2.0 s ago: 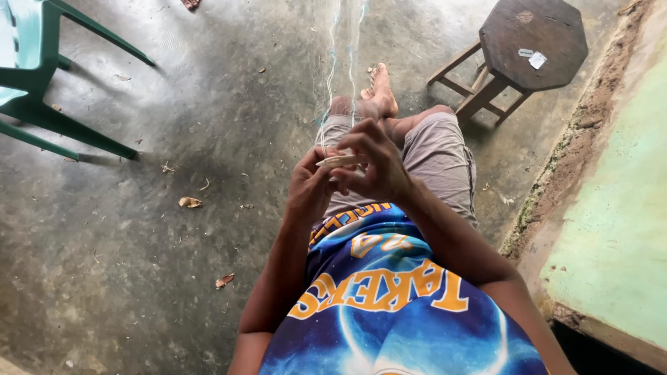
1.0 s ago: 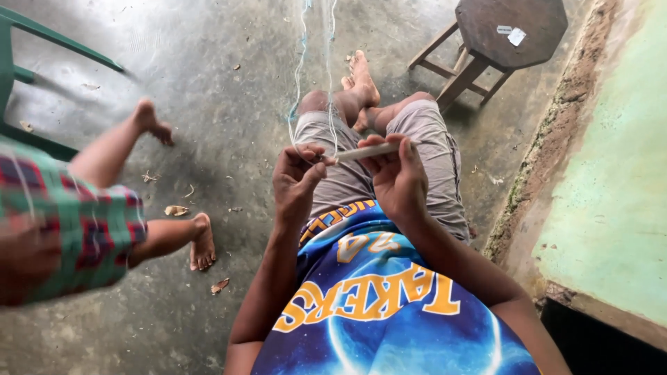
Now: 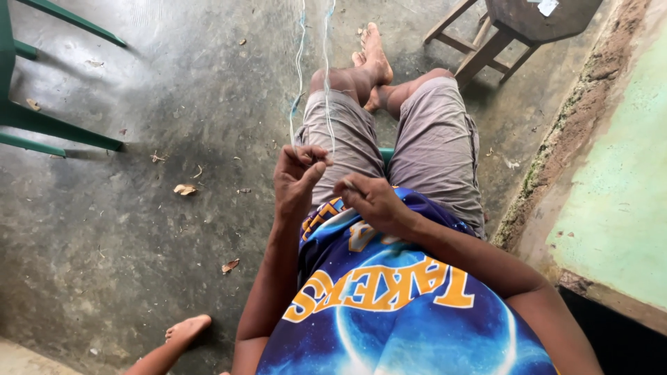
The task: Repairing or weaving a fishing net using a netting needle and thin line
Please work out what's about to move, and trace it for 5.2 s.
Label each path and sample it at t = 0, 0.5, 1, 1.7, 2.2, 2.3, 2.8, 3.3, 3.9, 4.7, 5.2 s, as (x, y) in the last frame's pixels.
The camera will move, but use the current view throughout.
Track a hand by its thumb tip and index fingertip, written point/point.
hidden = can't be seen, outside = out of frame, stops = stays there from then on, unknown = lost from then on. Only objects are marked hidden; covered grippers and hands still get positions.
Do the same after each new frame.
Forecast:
white netting needle: (351, 187) (351, 192) (373, 176) (402, 163) (417, 168) (411, 155) (417, 147) (424, 138) (424, 138) hidden hidden
metal razor blade: outside outside outside outside outside outside outside (522, 4) hidden hidden hidden
fishing net with weighted pale blue rope: (312, 119) (315, 119) (312, 108) (342, 99) (346, 93) (351, 90) (387, 65) (369, 70) (375, 54) (388, 65) (359, 74)
left hand: (324, 162)/(306, 161) (329, 153)/(305, 159) (318, 146)/(301, 153) (362, 149)/(331, 143) (354, 151)/(323, 147) (360, 152)/(327, 145) (382, 145)/(353, 138) (361, 151)/(337, 140) (371, 141)/(346, 135) (400, 123)/(371, 132) (377, 126)/(352, 130)
right hand: (342, 190)/(336, 192) (338, 194)/(332, 196) (355, 179)/(348, 179) (386, 170)/(379, 175) (415, 147)/(404, 139) (411, 145)/(401, 136) (498, 49)/(498, 45) (497, 19)/outside (499, 34)/(501, 33) (362, 162)/(354, 166) (393, 117)/(389, 114)

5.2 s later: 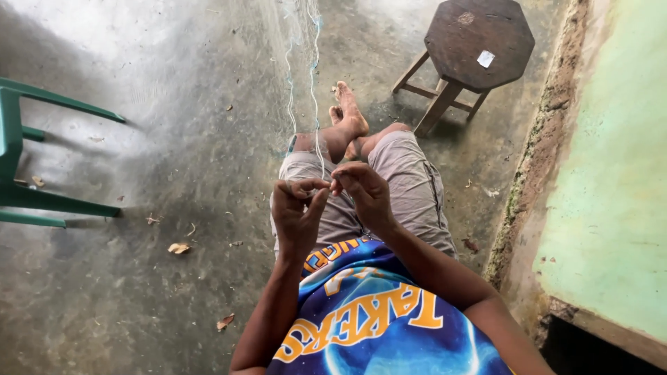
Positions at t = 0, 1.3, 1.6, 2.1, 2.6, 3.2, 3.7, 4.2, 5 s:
white netting needle: hidden hidden hidden hidden (335, 174) (489, 46) (479, 37) (474, 38) (474, 42)
metal razor blade: hidden (334, 177) (336, 173) (337, 172) (360, 167) (522, 38) (500, 3) (463, 48) (463, 48)
fishing net with weighted pale blue rope: (304, 146) (297, 152) (296, 153) (298, 155) (290, 151) (301, 115) (306, 104) (307, 103) (307, 113)
left hand: (326, 187)/(304, 193) (325, 188)/(304, 195) (324, 188)/(304, 195) (323, 189)/(303, 194) (313, 189)/(295, 193) (305, 155)/(299, 155) stops
right hand: (343, 176)/(339, 174) (338, 183)/(338, 178) (338, 182)/(338, 177) (342, 181)/(339, 177) (365, 172)/(362, 168) (519, 42)/(519, 38) (498, 1)/(500, 3) (484, 41)/(480, 37) (455, 98)/(452, 90)

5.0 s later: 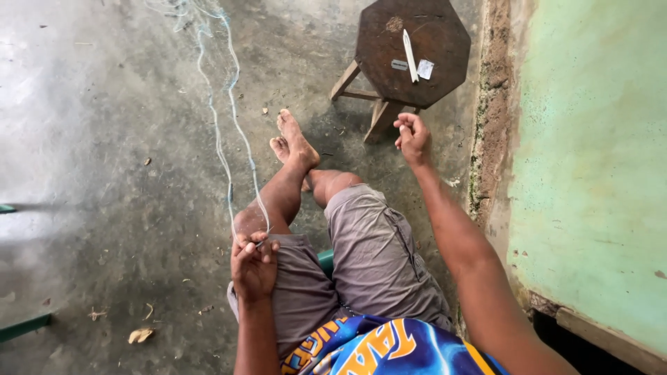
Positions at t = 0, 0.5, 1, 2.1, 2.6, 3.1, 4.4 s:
fishing net with weighted pale blue rope: (244, 198) (292, 267) (285, 231) (296, 231) (290, 216) (280, 212) (239, 215)
left hand: (252, 248)/(247, 249) outside/(288, 365) (213, 301)/(209, 306) (216, 295)/(212, 297) (207, 295)/(206, 296) (170, 320)/(166, 319) (84, 332)/(73, 337)
right hand: (404, 126)/(399, 117) (308, 177)/(266, 202) (397, 184)/(377, 186) (408, 181)/(389, 181) (408, 167)/(395, 161) (442, 131)/(442, 124) (451, 160)/(458, 158)

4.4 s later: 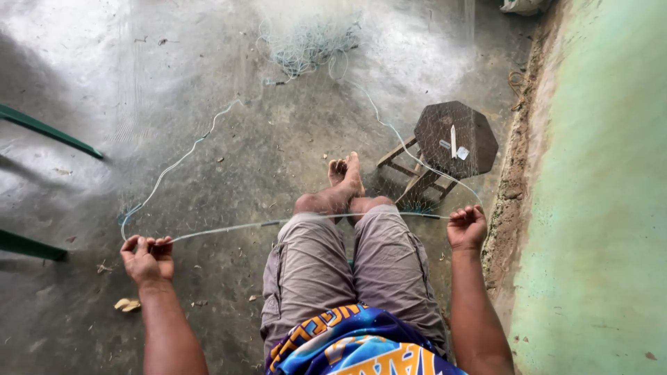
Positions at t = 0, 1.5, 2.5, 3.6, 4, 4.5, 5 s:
fishing net with weighted pale blue rope: (307, 187) (303, 204) (307, 197) (312, 197) (375, 177) (371, 198) (346, 206)
left hand: (142, 237)/(135, 236) (141, 250)/(134, 249) (128, 245)/(123, 244) (140, 233)/(134, 230) (281, 218)/(288, 217) (344, 205)/(350, 200) (322, 227)/(324, 221)
right hand: (472, 207)/(478, 206) (464, 209)/(469, 203) (467, 207)/(472, 204) (479, 203)/(482, 202) (429, 218)/(427, 210) (410, 217)/(406, 211) (384, 214)/(380, 210)

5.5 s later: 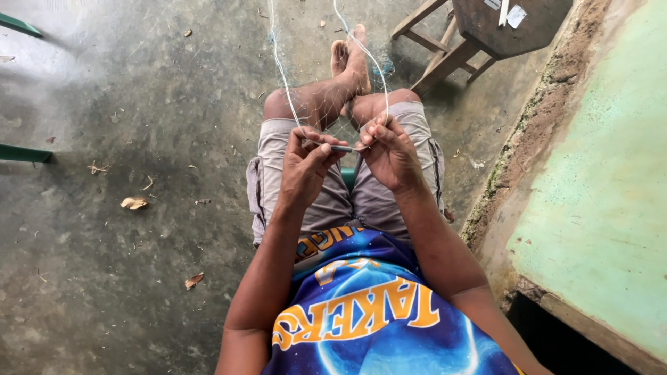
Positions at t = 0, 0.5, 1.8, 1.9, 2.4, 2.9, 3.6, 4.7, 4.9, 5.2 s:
metal razor blade: (492, 3) (492, 3) (492, 3) (489, 2) (465, 23) (379, 109) (367, 135) stops
fishing net with weighted pale blue rope: (340, 111) (336, 112) (302, 78) (305, 75) (314, 83) (322, 92) (332, 110) stops
left hand: (326, 145)/(313, 136) (320, 145)/(305, 137) (308, 120)/(288, 119) (310, 119)/(291, 118) (319, 123)/(298, 121) (333, 134)/(307, 131) (344, 149)/(316, 147) stops
right hand: (378, 128)/(378, 122) (372, 128)/(373, 125) (454, 19)/outside (453, 21)/(492, 1) (466, 24)/(468, 26) (381, 119)/(381, 111) (365, 141)/(367, 134) (364, 138)/(365, 137) stops

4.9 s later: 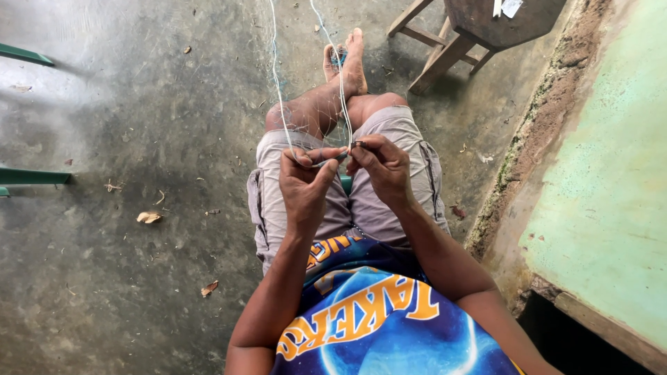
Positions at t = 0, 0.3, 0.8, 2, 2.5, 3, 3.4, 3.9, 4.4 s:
metal razor blade: (356, 144) (355, 145) (355, 146) (335, 153) hidden hidden hidden hidden hidden
fishing net with weighted pale blue rope: (318, 126) (317, 126) (317, 126) (285, 119) (305, 118) (313, 120) (307, 123) stops
left hand: (335, 161)/(308, 162) (336, 161)/(308, 162) (334, 163)/(308, 163) (285, 157)/(277, 156) (303, 156)/(291, 153) (326, 171)/(301, 160) (315, 166)/(293, 162) (315, 165)/(294, 163) (304, 163)/(292, 160)
right hand: (355, 147)/(354, 147) (354, 146)/(352, 149) (356, 149)/(354, 150) (341, 151)/(337, 156) (363, 142)/(356, 147) (358, 154)/(354, 158) (365, 151)/(359, 154) (361, 144)/(356, 147) (364, 139)/(356, 142)

